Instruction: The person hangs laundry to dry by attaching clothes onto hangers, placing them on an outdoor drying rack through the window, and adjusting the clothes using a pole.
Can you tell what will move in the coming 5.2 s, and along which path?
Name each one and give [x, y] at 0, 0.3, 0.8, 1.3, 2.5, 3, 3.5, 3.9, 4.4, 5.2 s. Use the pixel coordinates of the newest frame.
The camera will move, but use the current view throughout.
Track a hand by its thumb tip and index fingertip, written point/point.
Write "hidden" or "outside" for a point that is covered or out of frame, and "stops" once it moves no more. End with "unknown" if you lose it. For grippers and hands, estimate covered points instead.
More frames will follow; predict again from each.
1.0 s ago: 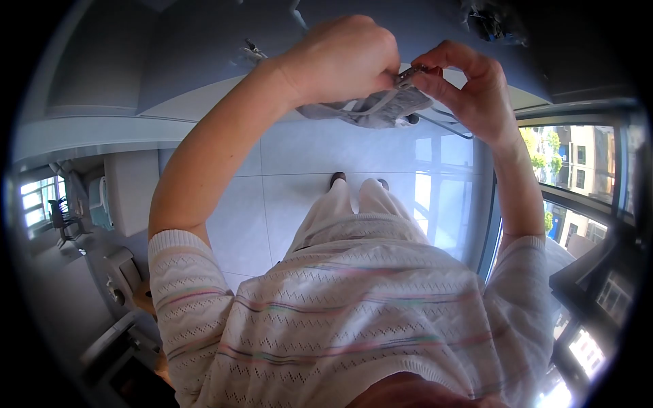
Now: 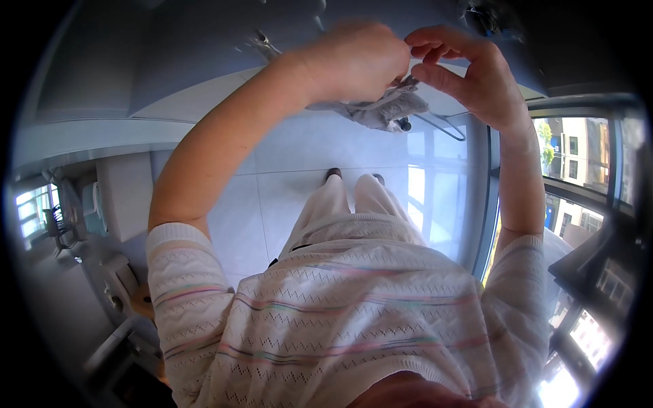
wire hanger with gray underwear clipped on: [372, 108] [369, 111] [383, 178] [421, 232] hidden [531, 283] [503, 301] [515, 295] [511, 294] [508, 306]
left hand: [385, 80]/[387, 79] [427, 116]/[427, 110] [425, 229]/[424, 225] [456, 310]/[462, 308] unknown
right hand: [416, 72]/[411, 46] [405, 89]/[401, 60] [425, 216]/[423, 203] [478, 305]/[479, 301] unknown

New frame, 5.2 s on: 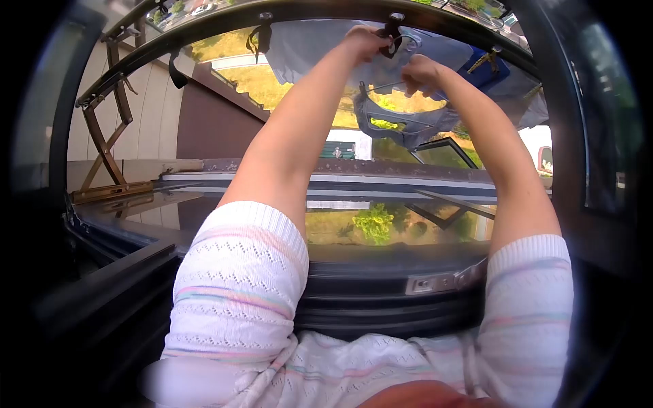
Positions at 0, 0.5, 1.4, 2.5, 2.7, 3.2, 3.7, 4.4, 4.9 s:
wire hanger with gray underwear clipped on: [406, 114] [398, 135] [363, 124] [372, 95] [372, 89] [372, 120] stops
left hand: [390, 42]/[388, 44] [379, 75]/[380, 70] [361, 86]/[375, 86] [356, 66]/[365, 67] [350, 67]/[348, 69] [426, 84]/[422, 81] [536, 148]/[524, 139] [426, 406]/[436, 405] [368, 396]/[377, 395]
right hand: [403, 75]/[403, 82] [387, 110]/[391, 111] [386, 108]/[390, 102] [392, 62]/[396, 57] [404, 65]/[406, 63] [478, 280]/[498, 221] [344, 401]/[346, 395] unknown

